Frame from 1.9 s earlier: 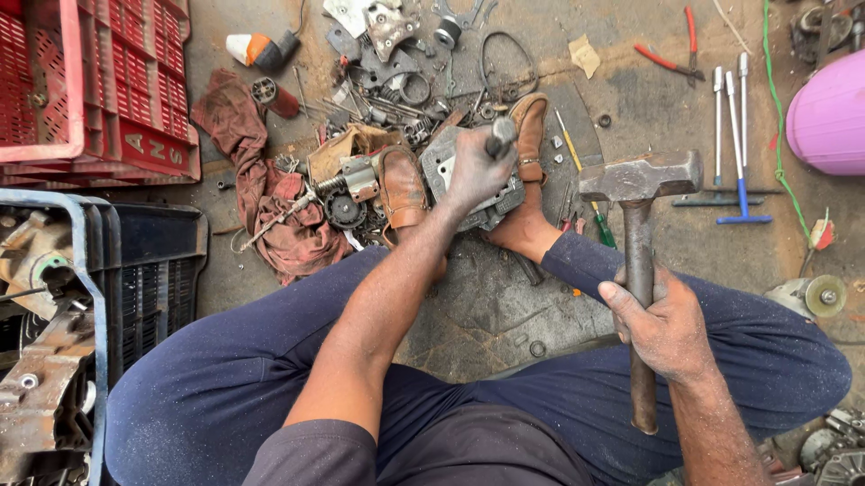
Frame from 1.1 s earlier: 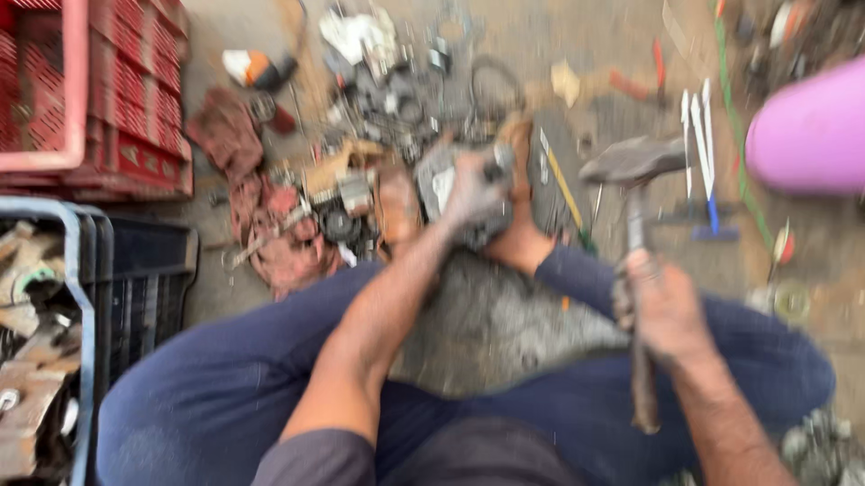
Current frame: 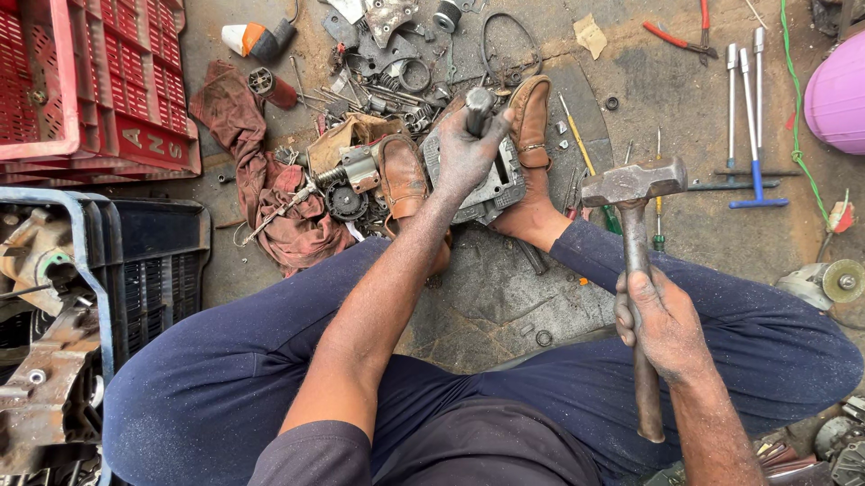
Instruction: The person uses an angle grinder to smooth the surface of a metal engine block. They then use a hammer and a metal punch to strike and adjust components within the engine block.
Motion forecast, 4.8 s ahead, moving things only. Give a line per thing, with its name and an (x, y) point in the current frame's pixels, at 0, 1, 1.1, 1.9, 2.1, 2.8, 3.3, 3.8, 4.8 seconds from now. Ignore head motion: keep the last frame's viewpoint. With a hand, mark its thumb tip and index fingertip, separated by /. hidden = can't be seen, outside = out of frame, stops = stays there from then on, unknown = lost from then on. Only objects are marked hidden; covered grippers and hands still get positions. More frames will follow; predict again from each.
steel sledge hammer: (635, 247) (637, 247) (637, 247) (570, 208) (775, 260) (644, 234) (627, 237) (621, 240) (547, 181)
metal punch rod: (476, 119) (458, 128) (466, 138) (471, 169) (473, 173) (447, 132) (447, 137) (449, 135) (475, 169)
left hand: (507, 114)/(490, 135) (486, 112)/(481, 137) (496, 122)/(486, 140) (490, 165)/(490, 161) (490, 166)/(486, 166) (478, 130)/(468, 140) (478, 130)/(460, 149) (475, 116)/(472, 147) (492, 170)/(490, 156)
right hand: (636, 272)/(617, 292) (637, 271)/(619, 290) (638, 271)/(620, 290) (544, 246)/(560, 245) (481, 226)/(500, 204) (640, 273)/(622, 287) (628, 269)/(610, 288) (622, 268)/(606, 286) (536, 235)/(550, 221)

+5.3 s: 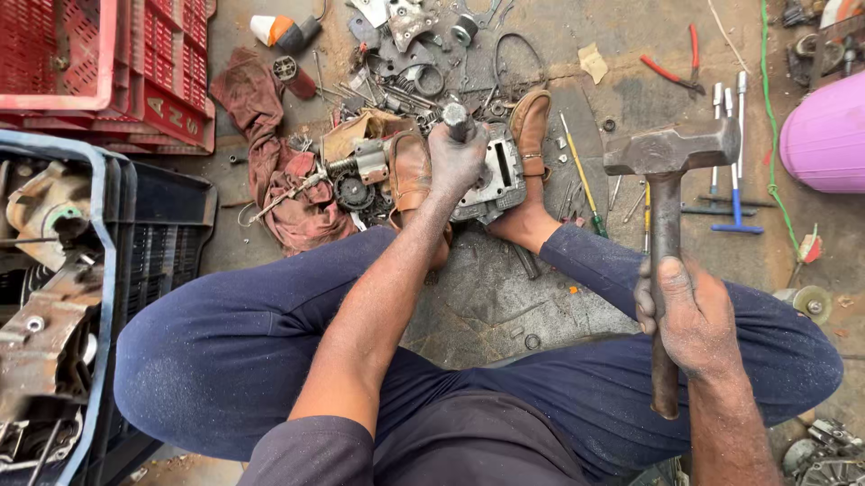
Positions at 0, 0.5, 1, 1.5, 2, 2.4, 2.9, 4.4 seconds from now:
steel sledge hammer: (665, 223) (635, 233) (630, 235) (567, 214) (608, 197) (717, 269) (656, 258) (557, 186)
metal punch rod: (458, 130) (459, 130) (482, 145) (490, 162) (500, 167) (464, 131) (455, 124) (485, 148)
left hand: (486, 127)/(471, 146) (489, 125)/(472, 148) (502, 144)/(500, 155) (507, 163)/(507, 161) (511, 167)/(508, 159) (494, 128)/(482, 141) (482, 109)/(479, 135) (490, 156)/(490, 145)
right hand: (666, 259)/(641, 275) (641, 261)/(619, 280) (635, 270)/(611, 281) (568, 249)/(578, 242) (527, 227)/(539, 226) (709, 311)/(672, 289) (668, 277)/(628, 276) (526, 214)/(540, 215)

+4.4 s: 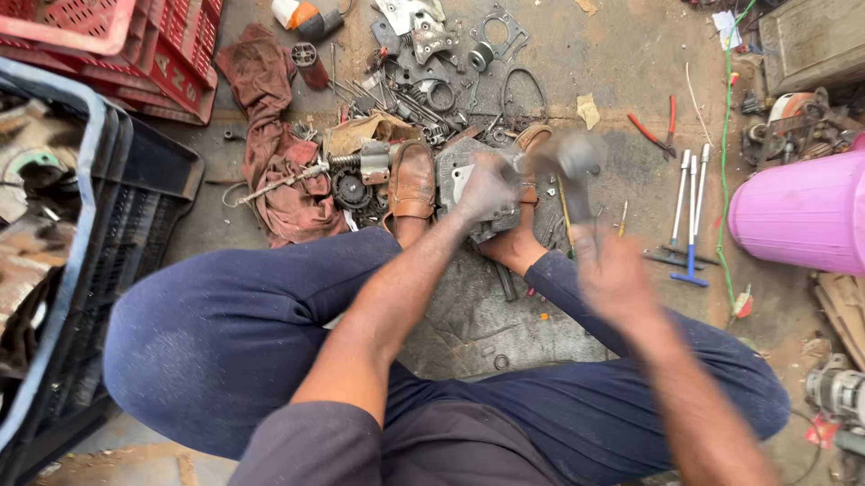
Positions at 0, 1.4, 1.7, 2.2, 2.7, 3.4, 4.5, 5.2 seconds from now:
steel sledge hammer: (578, 216) (770, 295) (632, 197) (712, 289) (678, 400) (650, 336) (660, 295) (664, 297)
metal punch rod: (511, 170) (501, 163) (507, 161) (495, 141) (474, 150) (490, 152) (503, 154) (539, 169)
grey finned engine block: (476, 186) (476, 186) (476, 186) (476, 186) (476, 186) (489, 190) (504, 187) (504, 187)
left hand: (515, 178)/(516, 168) (518, 167)/(514, 167) (518, 173)/(517, 168) (514, 154)/(503, 162) (494, 162)/(485, 169) (520, 162)/(503, 168) (538, 147)/(532, 156) (576, 171)/(551, 180)
right hand: (548, 238)/(556, 241) (537, 229)/(548, 208) (517, 223)/(532, 213) (729, 327)/(668, 329) (696, 439)/(641, 433) (665, 362)/(626, 373) (673, 317)/(633, 334) (676, 320)/(637, 336)

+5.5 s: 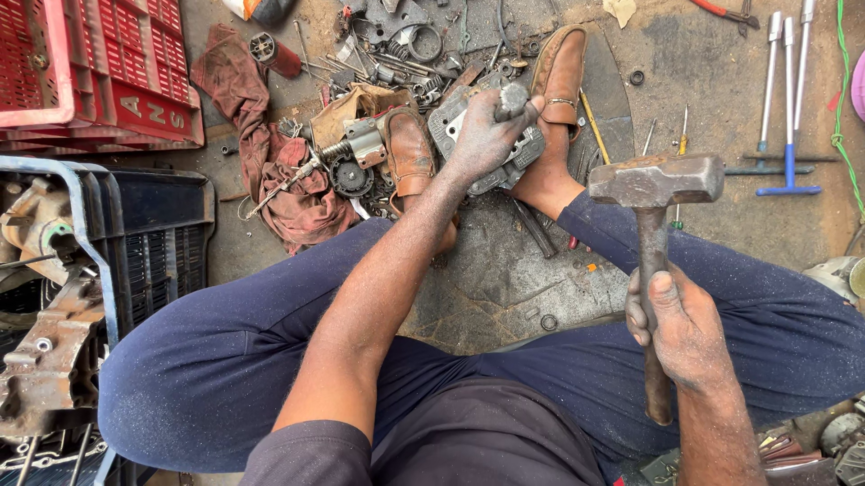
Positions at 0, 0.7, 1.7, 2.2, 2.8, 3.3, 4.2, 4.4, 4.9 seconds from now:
steel sledge hammer: (653, 246) (573, 216) (719, 243) (673, 248) (589, 209) (847, 324) (615, 253) stops
metal punch rod: (503, 112) (495, 152) (483, 128) (488, 127) (503, 139) (508, 143) (462, 119) (468, 121) (488, 130)
left hand: (542, 105)/(522, 124) (532, 155)/(530, 132) (521, 129)/(508, 127) (525, 119)/(509, 137) (528, 143)/(528, 126) (526, 140)/(529, 125) (502, 108)/(488, 112) (510, 116)/(495, 124) (526, 135)/(508, 139)
right hand: (664, 272)/(630, 291) (573, 248)/(586, 255) (720, 293)/(677, 282) (679, 288)/(643, 286) (591, 238)/(591, 242) (595, 209)/(613, 219) (623, 283)/(594, 295) (626, 281)/(598, 294) (625, 277)/(599, 290)

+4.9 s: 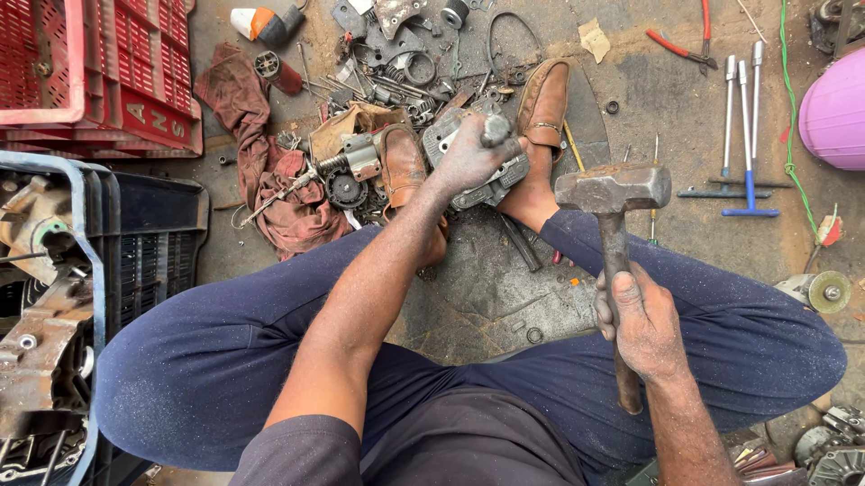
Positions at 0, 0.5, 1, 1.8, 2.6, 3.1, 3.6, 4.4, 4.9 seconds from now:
steel sledge hammer: (615, 248) (610, 226) (635, 196) (704, 213) (682, 233) (674, 228) (594, 107) (587, 112) (543, 263)
metal punch rod: (488, 139) (497, 148) (499, 155) (476, 121) (453, 107) (450, 111) (446, 114) (431, 111) (426, 125)
left hand: (524, 144)/(507, 148) (532, 148)/(509, 154) (513, 159)/(518, 149) (512, 112)/(497, 133) (474, 84)/(479, 111) (471, 86)/(471, 114) (476, 106)/(460, 128) (462, 102)/(456, 102) (446, 107)/(429, 127)
right hand: (623, 271)/(598, 287) (617, 253)/(594, 266) (637, 227)/(617, 249) (709, 253)/(665, 256) (690, 264)/(654, 274) (680, 257)/(647, 269) (607, 135)/(613, 120) (607, 119)/(606, 157) (523, 264)/(529, 276)

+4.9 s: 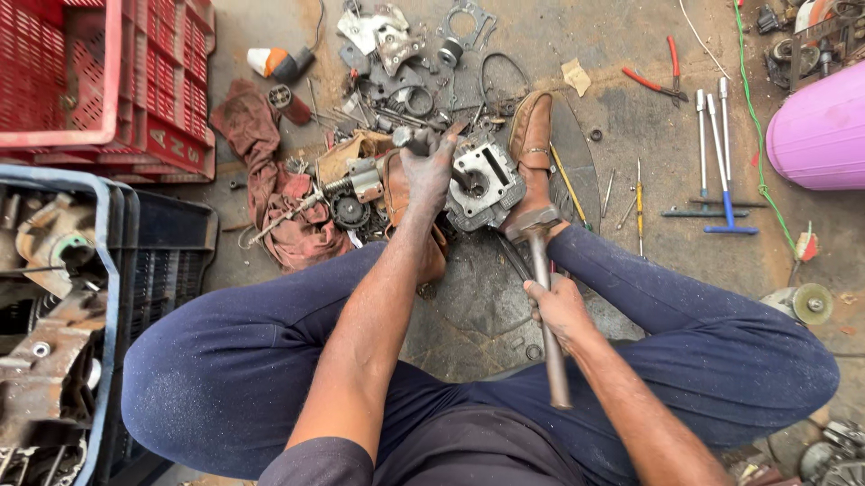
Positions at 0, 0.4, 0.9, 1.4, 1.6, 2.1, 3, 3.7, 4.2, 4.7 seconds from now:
steel sledge hammer: (545, 283) (545, 239) (557, 248) (541, 250) (549, 239) (552, 238) (560, 208) (576, 217) (582, 232) (584, 231)
metal punch rod: (432, 154) (427, 165) (443, 133) (444, 132) (427, 157) (440, 148) (458, 113) (460, 128) (560, 172) (556, 169)
grey finned engine block: (480, 184) (486, 176) (495, 160) (506, 157) (497, 163) (505, 161) (502, 145) (495, 156) stops
left hand: (451, 138)/(436, 156) (441, 147)/(425, 160) (500, 119)/(487, 103) (487, 122)/(474, 111) (470, 152)/(445, 148) (480, 137)/(464, 134) (512, 128)/(486, 97) (513, 115)/(496, 111) (597, 185)/(582, 176) (585, 187)/(584, 173)
right hand: (525, 284)/(531, 296) (530, 242)/(538, 249) (542, 250)/(545, 255) (528, 256)/(530, 258) (535, 245)/(537, 249) (537, 239)/(541, 242) (547, 212)/(550, 216) (563, 223)/(569, 225) stops

